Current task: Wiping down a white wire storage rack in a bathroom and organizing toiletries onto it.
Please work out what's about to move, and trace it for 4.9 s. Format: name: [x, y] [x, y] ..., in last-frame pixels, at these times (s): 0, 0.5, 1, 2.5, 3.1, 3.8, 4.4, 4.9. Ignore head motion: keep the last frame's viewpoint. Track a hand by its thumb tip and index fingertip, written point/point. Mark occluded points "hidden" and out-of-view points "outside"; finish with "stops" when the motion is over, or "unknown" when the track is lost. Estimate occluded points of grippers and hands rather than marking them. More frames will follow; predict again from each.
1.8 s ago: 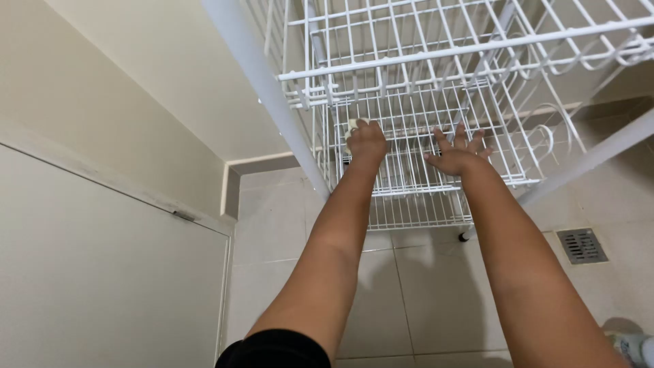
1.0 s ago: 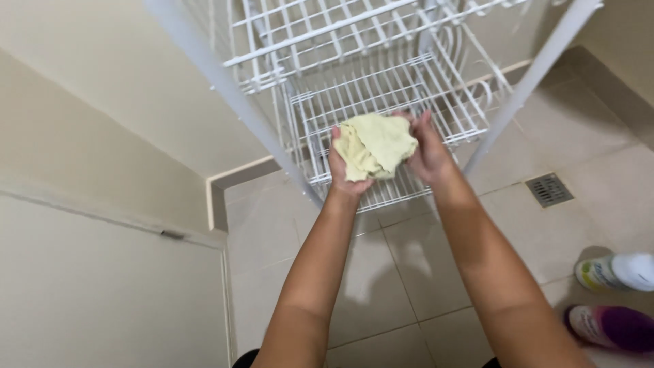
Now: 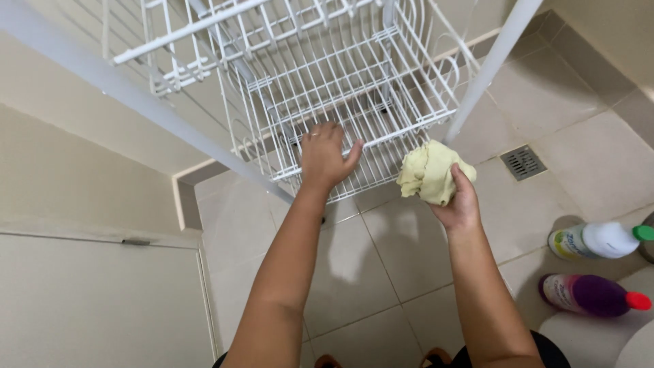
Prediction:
pale yellow cleaning cloth: [431, 172] [411, 180] [413, 190] [394, 174] [380, 164] [320, 180] [369, 155] [366, 142]
left hand: [362, 144]/[343, 133] [359, 142]/[340, 120] [333, 224]/[321, 205] [346, 242]/[331, 198] [339, 233]/[328, 191] [336, 208]/[310, 182] [342, 200]/[326, 197] [336, 193]/[325, 193]
right hand: [460, 161]/[441, 161] [431, 175]/[422, 172] [425, 187]/[428, 184] [409, 175]/[414, 174] [375, 179]/[376, 174] [303, 182]/[323, 189] [350, 177]/[357, 165] [354, 165]/[354, 146]

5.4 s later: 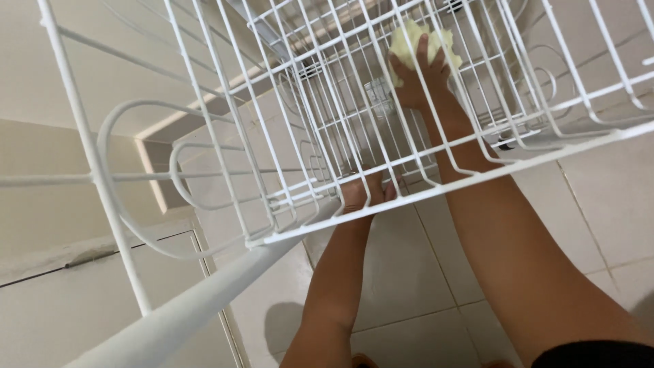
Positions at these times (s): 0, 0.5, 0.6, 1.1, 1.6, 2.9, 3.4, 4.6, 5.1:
pale yellow cleaning cloth: [421, 49] [433, 68] [439, 85] [422, 121] [393, 64] [338, 83] [345, 158] [411, 67] [422, 91]
left hand: [396, 175]/[381, 168] [398, 177]/[382, 175] [403, 184]/[383, 177] [404, 190]/[382, 173] [400, 187]/[376, 174] [404, 167]/[377, 163] [401, 163]/[375, 162] [399, 177]/[374, 165] [402, 185]/[373, 169]
right hand: [396, 91]/[391, 54] [414, 110]/[413, 78] [428, 118]/[420, 101] [416, 164]/[401, 137] [373, 112]/[375, 75] [346, 86]/[336, 70] [355, 168]/[347, 170] [401, 98]/[403, 64] [419, 119]/[410, 94]

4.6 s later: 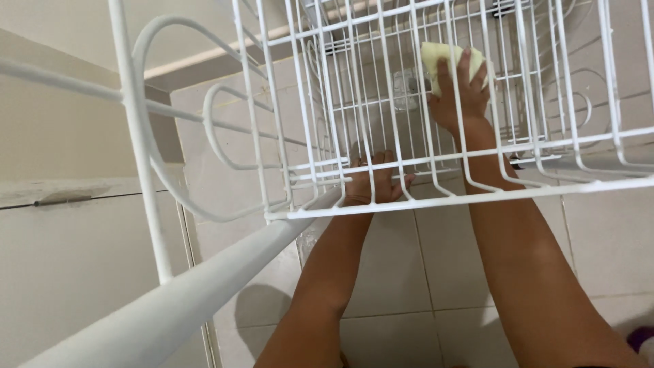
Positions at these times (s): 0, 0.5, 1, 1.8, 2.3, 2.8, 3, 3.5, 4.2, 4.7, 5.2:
pale yellow cleaning cloth: [450, 65] [454, 93] [484, 97] [504, 43] [490, 114] [486, 134] [491, 136] [485, 137] [474, 139] [503, 198] [501, 298]
left hand: [412, 173]/[389, 155] [412, 182]/[385, 158] [412, 184]/[391, 161] [409, 180]/[388, 158] [404, 180]/[386, 163] [402, 177]/[388, 160] [399, 175]/[387, 160] [400, 168]/[386, 138] [399, 166]/[379, 140] [422, 182]/[402, 146] [435, 269]/[422, 218]
right hand: [429, 94]/[442, 60] [443, 120]/[441, 92] [500, 117]/[483, 104] [485, 65]/[488, 40] [477, 139]/[472, 129] [477, 157]/[482, 145] [471, 152]/[473, 144] [402, 144]/[407, 145] [492, 142]/[487, 154] [549, 196]/[532, 181] [605, 309]/[510, 268]

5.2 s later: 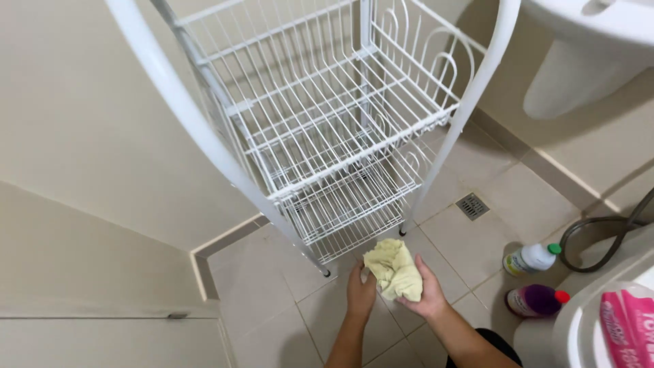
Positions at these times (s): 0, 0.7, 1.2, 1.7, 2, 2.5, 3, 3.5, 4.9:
pale yellow cleaning cloth: [393, 270] [448, 354] outside outside outside outside outside outside outside
left hand: [372, 273]/[364, 262] [397, 325]/[368, 295] outside unknown
right hand: [416, 256]/[390, 260] [514, 288]/[440, 298] outside outside unknown

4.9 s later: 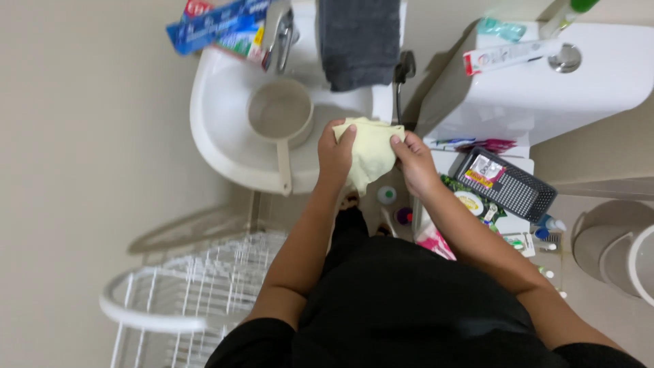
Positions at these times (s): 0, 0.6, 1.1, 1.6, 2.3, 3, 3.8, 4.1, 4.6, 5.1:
pale yellow cleaning cloth: [368, 151] [362, 155] [354, 131] [281, 99] [310, 130] [300, 111] [307, 125] [303, 119] [296, 106] [298, 112]
left hand: [355, 124]/[348, 121] [352, 120]/[337, 113] [327, 103]/[326, 92] [254, 97]/[256, 87] [309, 126]/[303, 128] [297, 95]/[298, 107] [311, 123]/[311, 123] [315, 134]/[310, 129] [272, 88]/[279, 91] [284, 94]/[294, 101]
right hand: [395, 136]/[390, 136] [370, 140]/[374, 130] [368, 133]/[367, 137] [298, 119]/[299, 111] [314, 137]/[314, 129] [311, 128]/[310, 105] [309, 134]/[306, 125] [307, 135]/[303, 126] [297, 122]/[301, 104] [297, 123]/[296, 105]

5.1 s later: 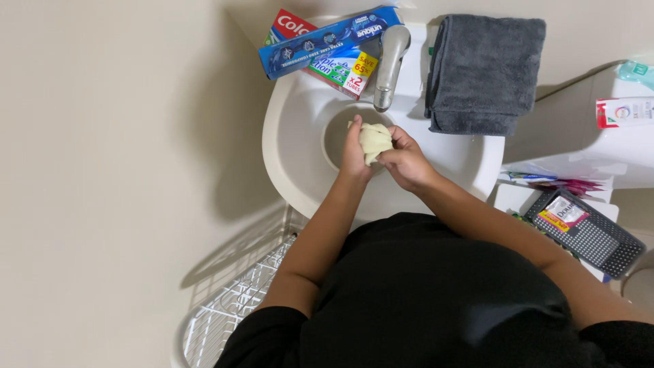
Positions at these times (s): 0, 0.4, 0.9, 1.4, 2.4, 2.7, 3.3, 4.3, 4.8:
pale yellow cleaning cloth: [374, 141] [375, 142] [381, 146] [384, 158] [385, 146] [397, 162] [394, 167] [414, 119] [415, 135]
left hand: [358, 115]/[366, 122] [376, 123]/[356, 121] [397, 136]/[395, 132] [366, 123]/[380, 123] [379, 145]/[372, 130] [375, 145]/[379, 150] [340, 135]/[369, 148] [334, 146]/[339, 143] [318, 134]/[346, 103]
right hand: [376, 160]/[378, 137] [402, 109]/[383, 118] [387, 117]/[375, 133] [383, 123]/[368, 137] [387, 160]/[396, 147] [398, 174]/[411, 158] [435, 139]/[430, 138] [477, 136]/[477, 111] [496, 107]/[504, 85]

